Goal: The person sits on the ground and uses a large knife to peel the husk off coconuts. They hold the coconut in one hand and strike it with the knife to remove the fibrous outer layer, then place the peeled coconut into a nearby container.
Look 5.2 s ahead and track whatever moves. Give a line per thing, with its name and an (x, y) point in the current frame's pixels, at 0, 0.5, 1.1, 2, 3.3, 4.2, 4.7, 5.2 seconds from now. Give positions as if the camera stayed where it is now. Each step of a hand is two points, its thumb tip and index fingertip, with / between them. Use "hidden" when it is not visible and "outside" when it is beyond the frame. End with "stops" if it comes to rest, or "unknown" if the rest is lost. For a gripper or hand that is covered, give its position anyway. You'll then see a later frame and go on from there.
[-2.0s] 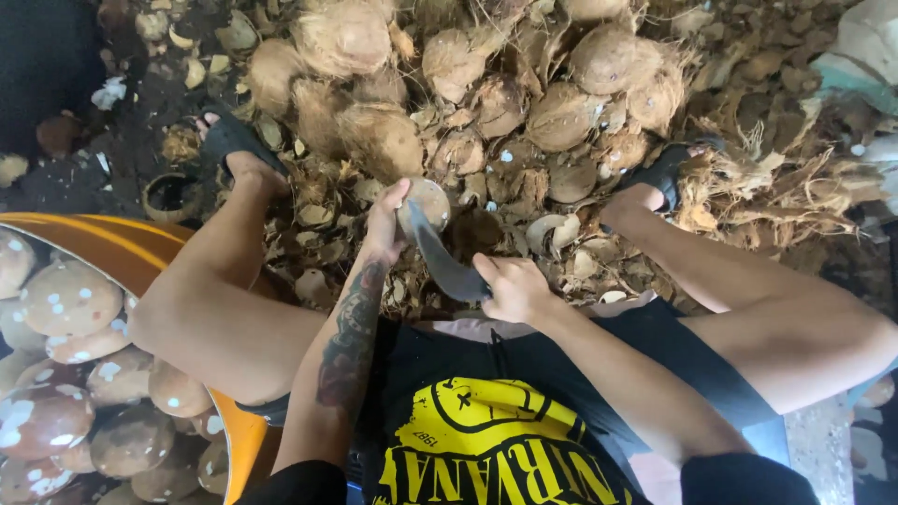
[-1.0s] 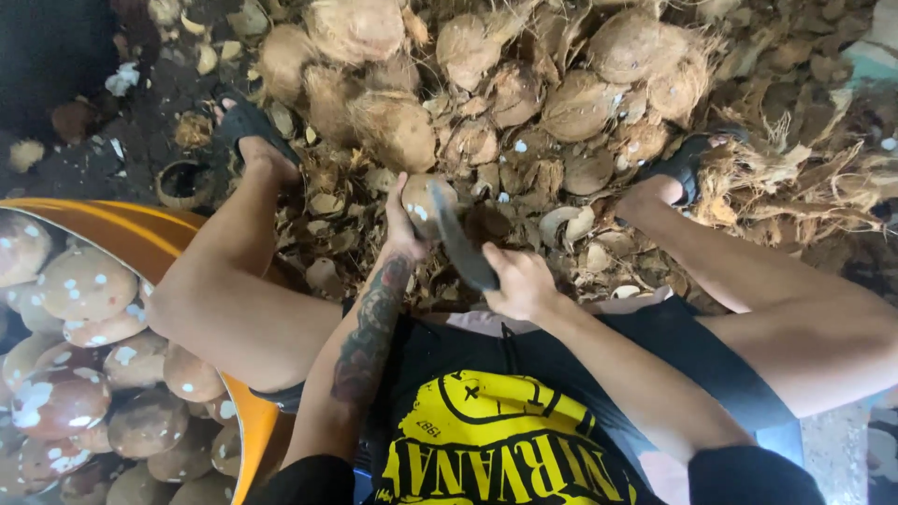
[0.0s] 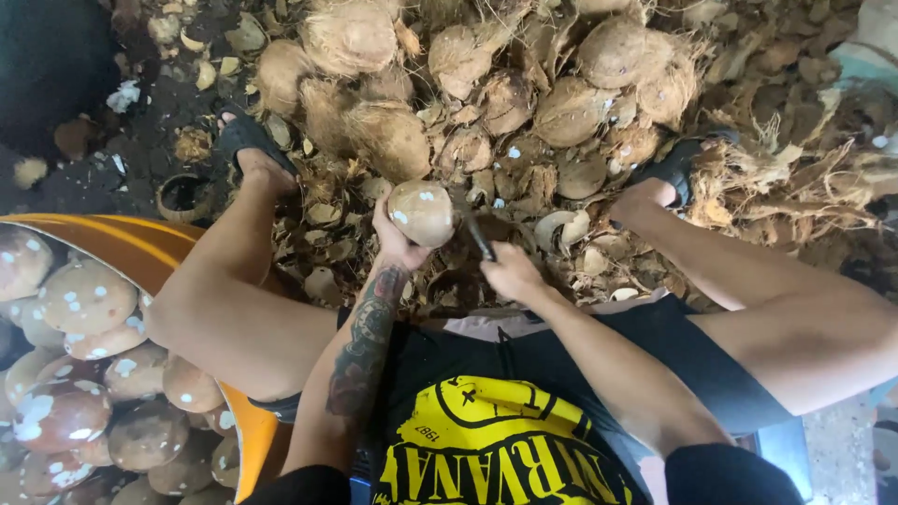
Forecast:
peeled coconut with white spots: (420, 213) (420, 212) (433, 227) (437, 222) (446, 225) (452, 227) (435, 242) (439, 226)
large curved knife: (476, 233) (477, 229) (499, 205) (483, 222) (453, 264) (488, 224) (479, 246) (464, 278)
left hand: (391, 187)/(423, 191) (392, 188)/(419, 193) (400, 190)/(430, 188) (411, 175)/(432, 196) (412, 189)/(442, 203) (444, 199)/(457, 203) (423, 207)/(449, 206) (418, 203)/(440, 205)
right hand: (482, 274)/(479, 275) (475, 272)/(479, 276) (496, 255)/(504, 233) (479, 238)/(488, 246) (453, 293)/(469, 269) (494, 276)/(501, 257) (483, 290)/(498, 271) (466, 295)/(485, 275)

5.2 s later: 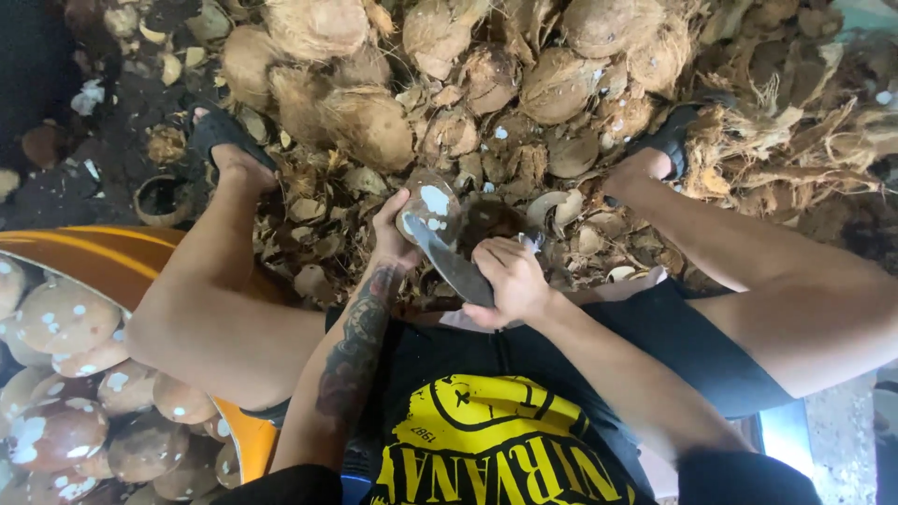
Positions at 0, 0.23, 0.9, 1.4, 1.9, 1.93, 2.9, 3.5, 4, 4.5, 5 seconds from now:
peeled coconut with white spots: (428, 213) (430, 219) (432, 227) (429, 220) (434, 216) (431, 220) (437, 223) (433, 239) (431, 226) (427, 220) (424, 219)
large curved knife: (455, 268) (482, 227) (470, 215) (456, 231) (449, 252) (446, 236) (458, 221) (489, 177) (455, 234) (498, 200) (456, 205)
left hand: (404, 190)/(428, 190) (407, 191)/(430, 189) (422, 205)/(442, 182) (413, 197)/(437, 194) (412, 197)/(438, 196) (412, 194)/(439, 195) (416, 195)/(437, 198) (398, 197)/(436, 207) (422, 218)/(425, 185) (405, 220)/(418, 174) (423, 236)/(423, 178)
right hand: (458, 286)/(477, 263) (480, 231)/(490, 251) (462, 235)/(490, 255) (456, 257)/(473, 261) (450, 270)/(472, 263) (451, 255)/(474, 257) (460, 231)/(482, 228) (501, 214)/(497, 167) (460, 266)/(466, 203) (468, 207)/(479, 184) (454, 243)/(457, 188)

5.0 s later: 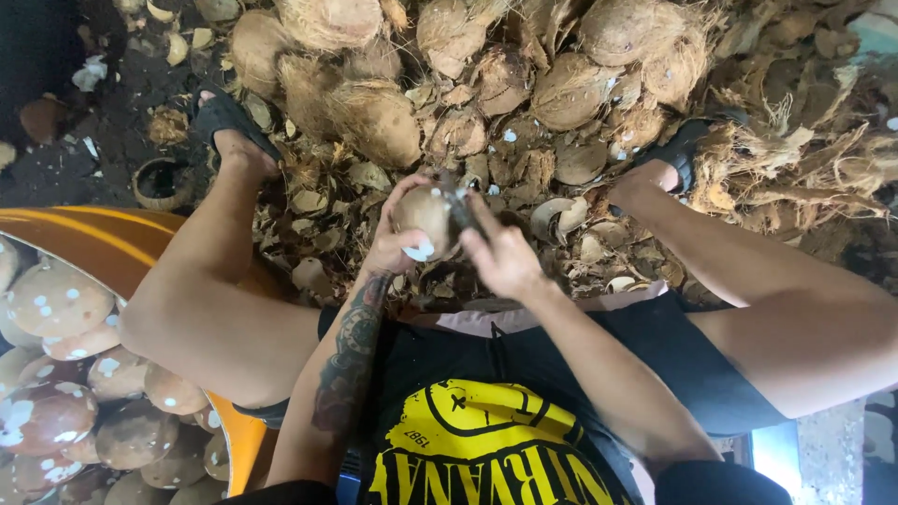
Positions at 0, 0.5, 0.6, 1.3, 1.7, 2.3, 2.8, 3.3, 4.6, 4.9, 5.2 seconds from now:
peeled coconut with white spots: (425, 222) (428, 225) (431, 226) (428, 228) (444, 224) (439, 224) (455, 243) (441, 224) (132, 334) (112, 345) (112, 345)
large curved knife: (459, 210) (482, 197) (497, 198) (457, 218) (482, 197) (459, 246) (534, 180) (475, 210) hidden hidden (491, 223)
left hand: (423, 239)/(426, 180) (431, 252)/(430, 191) (436, 257)/(429, 189) (450, 265)/(414, 209) (463, 263)/(432, 196) (469, 260)/(447, 196) (464, 283)/(458, 205) (414, 194)/(432, 197) (16, 409)/(110, 318) outside/(13, 326) (107, 159)/(117, 142)
right hand: (455, 249)/(461, 194) (473, 215)/(475, 187) (486, 211)/(489, 192) (473, 231)/(468, 202) (488, 205)/(481, 255) (464, 274)/(461, 209) (502, 186)/(525, 175) (468, 230)/(481, 199) (171, 358)/(109, 312) (94, 323)/(29, 290) (247, 1)/outside

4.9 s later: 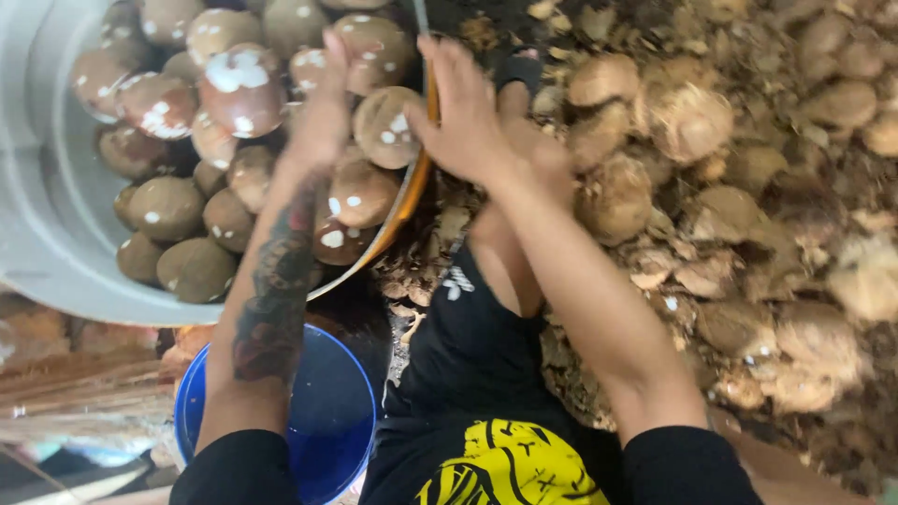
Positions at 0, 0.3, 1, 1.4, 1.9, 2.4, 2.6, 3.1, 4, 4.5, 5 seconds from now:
large curved knife: hidden (608, 335) (608, 335) (609, 335) (756, 267) (797, 304) (844, 311) (653, 323) outside (662, 323) (688, 319)
fibrous brown coconut: (615, 198) (615, 198) (607, 190) (593, 208) (661, 250) (709, 250) (634, 225) (607, 232) (609, 245) (590, 228) (596, 301)
left hand: (329, 36)/(386, 44) (594, 57)/(599, 53) (634, 228)/(570, 189) (604, 225)/(557, 175) (645, 267)/(676, 203) (628, 183)/(669, 211) (599, 170)/(634, 181) (597, 187)/(611, 197) (590, 199)/(604, 206) (596, 201)/(620, 224) (602, 239)/(614, 273)
right hand: (414, 102)/(424, 41) (764, 95)/(780, 71) (580, 401)/(589, 398) (590, 396)/(597, 374) (659, 284)/(661, 277) (673, 289)/(683, 275) (710, 305)/(719, 302) (608, 359)/(605, 371) (686, 401)/(668, 395) (612, 368)/(624, 365) (658, 322)/(656, 319)

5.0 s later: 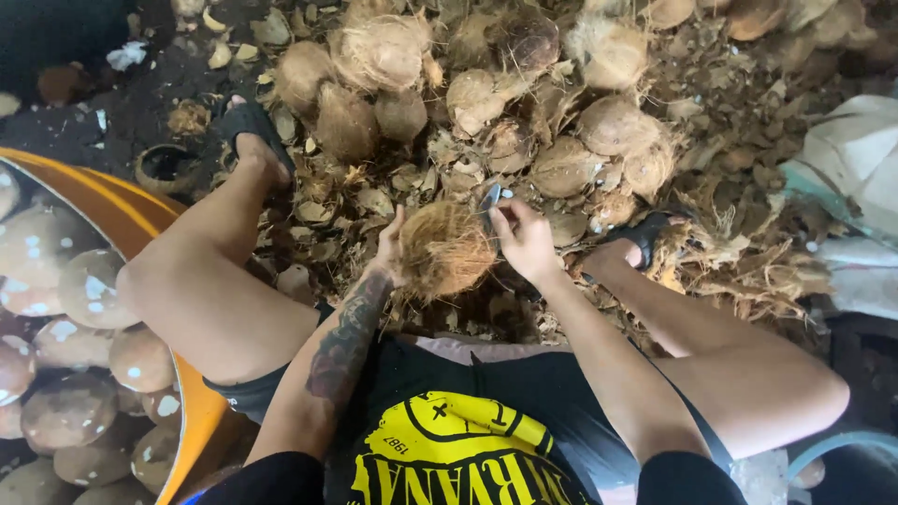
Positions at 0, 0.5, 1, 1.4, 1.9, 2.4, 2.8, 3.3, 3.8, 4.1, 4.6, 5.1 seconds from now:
fibrous brown coconut: (443, 248) (426, 251) (445, 270) (474, 241) (521, 229) (513, 232) (503, 222) (480, 236) (477, 196) (475, 213) (479, 256) (503, 244)
torn strip of husk: hidden hidden (475, 208) (582, 103) (635, 93) (676, 27) (699, 108) (785, 138) (706, 234) stops
torn strip of husk: hidden hidden hidden hidden hidden hidden hidden hidden hidden hidden (520, 244) (618, 137)
left hand: (399, 202)/(441, 214) (428, 203)/(461, 210) (368, 263)/(468, 225) (402, 240)/(448, 194) (503, 224)/(537, 215) (472, 185)/(507, 180) (398, 153)/(435, 155) (441, 156)/(478, 165) (445, 155)/(475, 160) (436, 195)/(456, 204) (480, 250)/(518, 218) (468, 240)/(479, 190)
right hand: (491, 227)/(491, 224) (462, 162)/(457, 222) (542, 81)/(522, 177) (693, 64)/(634, 107) (801, 36)/(732, 59) (595, 101)/(588, 87) (664, 119)/(665, 129) (737, 161)/(801, 167) (548, 171)/(542, 144) (423, 225)/(443, 251) (581, 104)/(551, 198) (793, 105)/(734, 81)

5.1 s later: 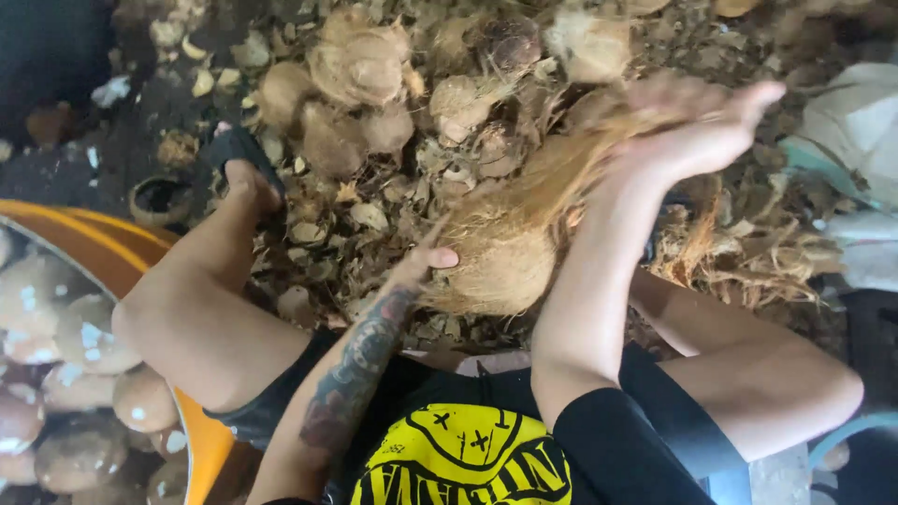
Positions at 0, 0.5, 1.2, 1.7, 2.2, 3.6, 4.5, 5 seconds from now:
large curved knife: hidden hidden hidden hidden hidden hidden (492, 240) (555, 211)
fibrous brown coconut: (494, 257) (514, 235) (481, 247) (471, 249) (448, 222) (451, 236) (397, 216) (398, 210)
torn strip of husk: (596, 143) (651, 74) (576, 74) (755, 52) (709, 221) stops
left hand: (456, 258)/(466, 203) (457, 243)/(494, 211) (432, 255)/(458, 197) (413, 238)/(459, 216) (417, 207)/(442, 207) (416, 252)/(444, 173) (330, 202)/(372, 187) (355, 202)/(384, 198)
right hand: (777, 96)/(712, 75) (825, 3)/outside (580, 89)/(571, 104) (734, 66)/(757, 78) (601, 207)/(606, 200) (544, 164)/(523, 185) (512, 297)/(521, 261) (505, 297)/(513, 294)

